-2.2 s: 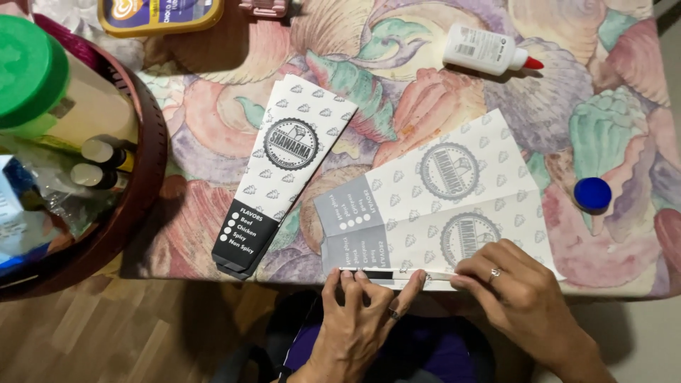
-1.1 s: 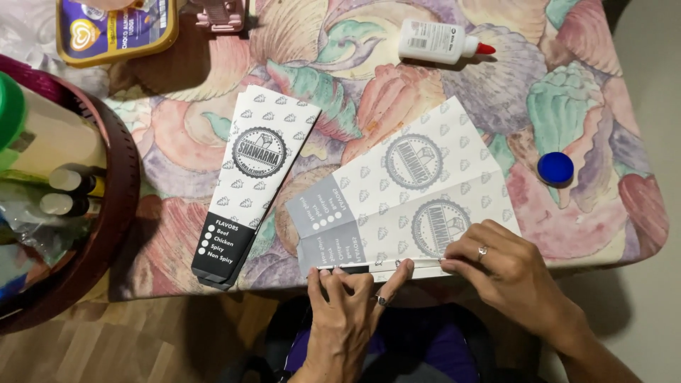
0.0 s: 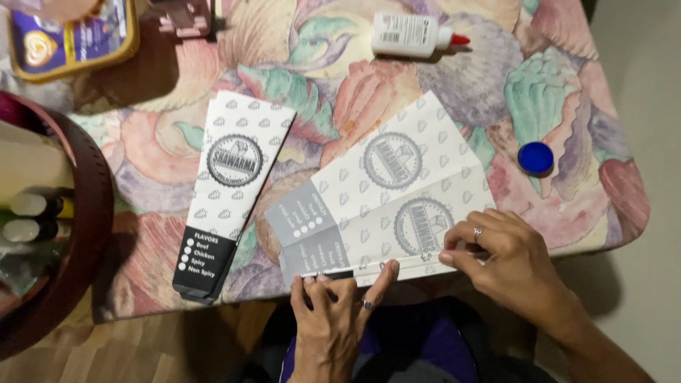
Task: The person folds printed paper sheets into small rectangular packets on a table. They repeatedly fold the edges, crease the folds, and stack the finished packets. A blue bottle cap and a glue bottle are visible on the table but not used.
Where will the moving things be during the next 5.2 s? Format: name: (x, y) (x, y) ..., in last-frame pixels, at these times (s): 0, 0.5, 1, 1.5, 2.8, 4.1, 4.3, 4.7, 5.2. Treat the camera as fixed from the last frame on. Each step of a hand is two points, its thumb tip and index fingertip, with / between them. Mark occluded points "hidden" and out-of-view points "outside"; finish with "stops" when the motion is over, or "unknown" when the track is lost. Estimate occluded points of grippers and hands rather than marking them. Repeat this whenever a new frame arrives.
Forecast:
blue bottle cap: (535, 157) (535, 157) (535, 157) (534, 158) (457, 258) (506, 257) (404, 272) (350, 282) (322, 290)
printed shawarma paper wrapper: (387, 199) (388, 200) (388, 200) (390, 202) (388, 201) (386, 207) (380, 206) (371, 210) (370, 215)
left hand: (319, 285)/(393, 261) (321, 285)/(394, 266) (318, 284)/(391, 265) (322, 287)/(393, 263) (323, 289)/(391, 264) (324, 291)/(385, 263) (354, 297)/(385, 267) (328, 300)/(341, 274) (338, 289)/(345, 277)
right hand: (440, 255)/(451, 247) (448, 255)/(469, 249) (470, 249)/(488, 239) (523, 181)/(540, 173) (452, 276)/(452, 261) (505, 269)/(514, 251) (408, 287)/(403, 268) (361, 296)/(351, 275) (346, 294)/(331, 256)

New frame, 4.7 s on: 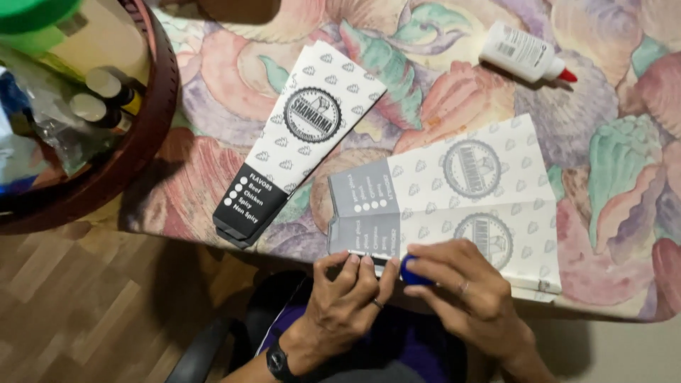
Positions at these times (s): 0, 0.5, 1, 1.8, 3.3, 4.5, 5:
blue bottle cap: (415, 270) (383, 268) hidden hidden (314, 203) stops
printed shawarma paper wrapper: (449, 207) (447, 211) (455, 212) (452, 205) (454, 208) (492, 184) (459, 203)
left hand: (376, 280)/(395, 260) (384, 274)/(399, 264) (449, 293)/(435, 269) (356, 252)/(353, 248) (364, 253)/(365, 254) (400, 278)/(402, 271) (428, 285)/(411, 243)
right hand: (409, 287)/(410, 264) (389, 281)/(396, 239) (457, 277)/(449, 274) (442, 266)/(444, 271) (444, 273)/(444, 267) (516, 237)/(494, 228) (442, 253)/(454, 251)

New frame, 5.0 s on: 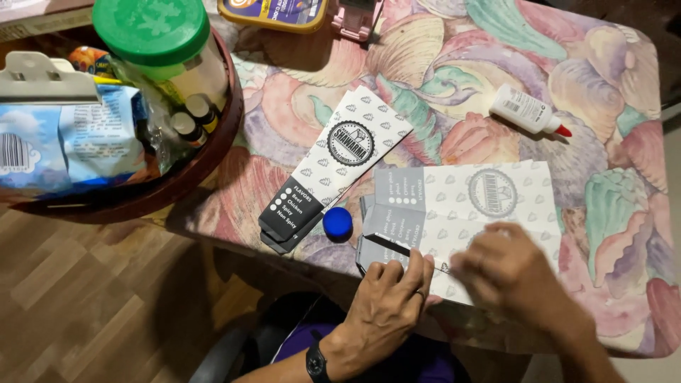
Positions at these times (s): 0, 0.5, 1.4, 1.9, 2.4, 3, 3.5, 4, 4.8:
printed shawarma paper wrapper: (468, 223) (461, 236) (475, 250) (476, 249) (478, 248) stops
left hand: (440, 294)/(426, 256) (438, 294)/(423, 255) (423, 254)/(413, 263) (412, 245)/(398, 258) (411, 249)/(403, 257) (416, 259)/(403, 275) (429, 264)/(414, 283) (427, 250)/(433, 248) (444, 254)/(434, 259)
right hand: (452, 268)/(463, 267) (465, 163)/(468, 166) (455, 267)/(456, 264) (498, 294)/(487, 281) (523, 305)/(519, 292) (532, 307)/(525, 295) (527, 305)/(508, 289) (526, 304)/(507, 287) (508, 294)/(503, 288)

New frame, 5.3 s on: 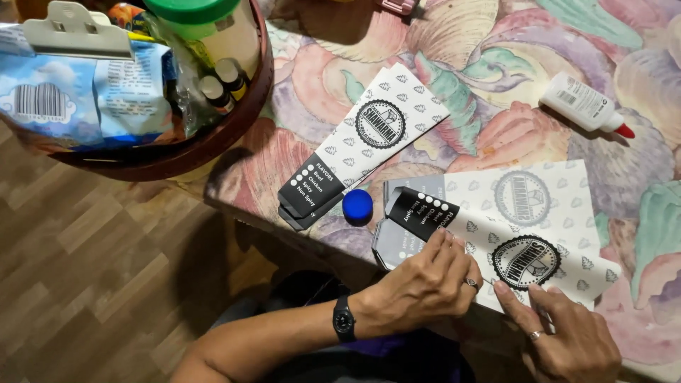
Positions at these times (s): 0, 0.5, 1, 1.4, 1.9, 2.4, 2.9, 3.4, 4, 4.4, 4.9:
blue bottle cap: (358, 205) (358, 205) hidden hidden hidden hidden hidden hidden (543, 311) (574, 297) (415, 206)
printed shawarma paper wrapper: (502, 250) (500, 247) (518, 252) (475, 243) (500, 243) (489, 255) (491, 252) (494, 250) (499, 245) (494, 247) (513, 246)
left hand: (458, 263)/(462, 261) (460, 276)/(495, 271) (455, 304)/(466, 300) (462, 299)/(485, 287) (456, 296)/(482, 286) (452, 294)/(484, 281) (446, 286)/(486, 278) (446, 304)/(485, 287) (443, 291)/(492, 278) (447, 294)/(499, 286) (431, 310)/(480, 301)
right hand: (539, 329)/(504, 284) (511, 294)/(511, 271) (398, 216)/(378, 198) (461, 248)/(453, 230) (450, 233)/(440, 214) (504, 260)/(501, 238) (549, 266)/(546, 248) (390, 213)/(389, 204) (539, 333)/(536, 313) (558, 320)/(564, 299) (401, 222)/(400, 206)

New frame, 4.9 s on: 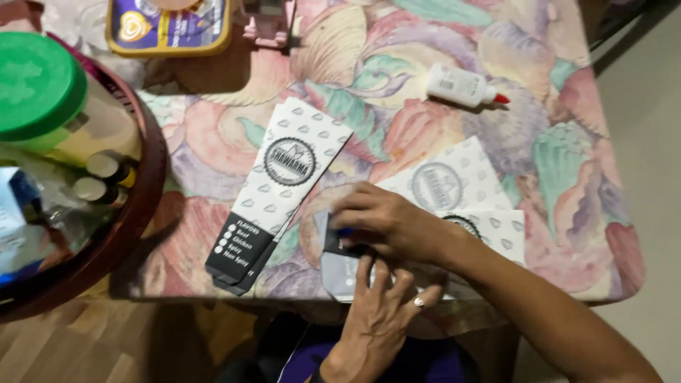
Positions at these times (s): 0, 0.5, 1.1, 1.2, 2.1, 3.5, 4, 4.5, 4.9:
blue bottle cap: (345, 229) (564, 223) (558, 217) stops
printed shawarma paper wrapper: (442, 236) (437, 241) (332, 157) (290, 160) (285, 177) (280, 182) stops
printed shawarma paper wrapper: (434, 191) (434, 191) (434, 191) (434, 191) (428, 221) stops
left hand: (401, 312)/(438, 288) (405, 272)/(449, 260) (282, 165)/(280, 155) (245, 169)/(246, 160) (286, 225)/(261, 195) (361, 287)/(337, 257) (359, 285)/(337, 255) (373, 294)/(347, 265) (369, 285)/(359, 281)
right hand: (339, 247)/(334, 231) (552, 225)/(556, 217) (543, 222)/(552, 208) (543, 221)/(554, 207) (457, 294)/(460, 283) (443, 291)/(445, 281) (448, 287)/(442, 276) (448, 279)/(446, 276) (446, 276)/(447, 273)

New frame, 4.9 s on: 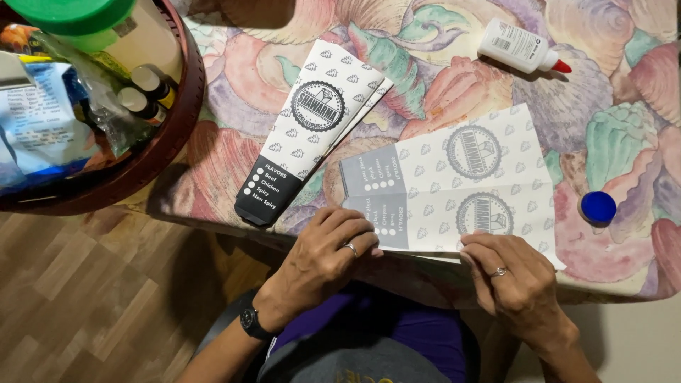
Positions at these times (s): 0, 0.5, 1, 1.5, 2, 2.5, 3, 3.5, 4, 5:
left hand: (384, 244)/(374, 239) (383, 239)/(374, 237) (380, 231)/(373, 234) (384, 244)/(376, 238) (385, 245)/(377, 239) (386, 241)/(375, 238) (381, 233)/(373, 234) (369, 241)/(368, 234) (367, 242)/(362, 236) (372, 226)/(359, 233)
right hand: (465, 250)/(467, 247) (464, 248)/(467, 245) (465, 247)/(470, 246) (466, 249)/(470, 248) (466, 251)/(469, 250) (461, 253)/(466, 252) (451, 257)/(455, 251) (418, 247)/(414, 241) (414, 252)/(413, 240) (411, 238)/(423, 242)

